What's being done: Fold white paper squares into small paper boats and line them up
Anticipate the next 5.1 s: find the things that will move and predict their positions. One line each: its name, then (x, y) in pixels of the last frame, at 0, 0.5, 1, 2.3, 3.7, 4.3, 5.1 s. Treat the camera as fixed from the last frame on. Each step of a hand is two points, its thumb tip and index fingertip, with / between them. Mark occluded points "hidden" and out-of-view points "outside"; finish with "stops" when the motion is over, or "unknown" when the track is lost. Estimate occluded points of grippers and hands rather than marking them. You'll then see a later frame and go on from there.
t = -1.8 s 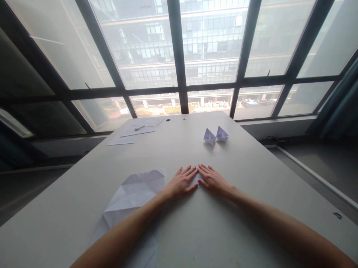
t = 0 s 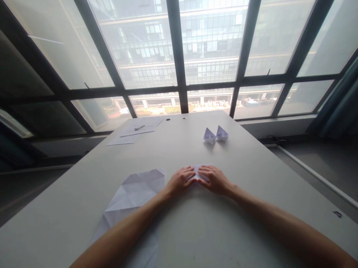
white paper sheet being folded: (197, 174) (197, 173) (197, 175) (198, 180) stops
left hand: (196, 180)/(198, 175) (195, 177)/(197, 175) (188, 170)/(190, 162) (194, 181)/(198, 173) (193, 179)/(197, 171) (195, 180)/(198, 172) (196, 181)/(198, 172)
right hand: (198, 180)/(196, 173) (199, 179)/(196, 172) (204, 165)/(205, 174) (204, 175)/(200, 174) (206, 169)/(202, 167) (203, 176)/(201, 172) (203, 175)/(200, 172)

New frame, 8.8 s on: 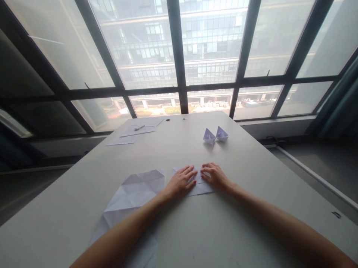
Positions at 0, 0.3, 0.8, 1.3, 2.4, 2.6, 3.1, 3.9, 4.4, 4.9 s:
right hand: (202, 176)/(200, 173) (202, 176)/(200, 173) (202, 176)/(200, 173) (202, 176)/(200, 173) (203, 176)/(200, 173) (203, 175)/(200, 173) (202, 176)/(200, 173) (203, 174)/(199, 173) (207, 161)/(204, 169) (205, 170)/(201, 168)

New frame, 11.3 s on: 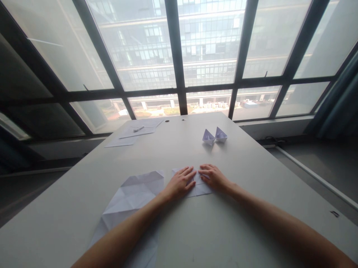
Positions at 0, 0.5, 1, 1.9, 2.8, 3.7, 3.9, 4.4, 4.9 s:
white paper sheet being folded: (197, 183) (198, 183) (198, 183) (197, 183) (193, 177) (200, 181) (201, 182) stops
right hand: (202, 177)/(197, 173) (205, 169)/(200, 171) (213, 159)/(206, 171) (201, 179)/(195, 178) (205, 177)/(199, 174) (204, 177)/(200, 175) (204, 176)/(201, 174) (201, 180)/(196, 169) (205, 178)/(196, 170)

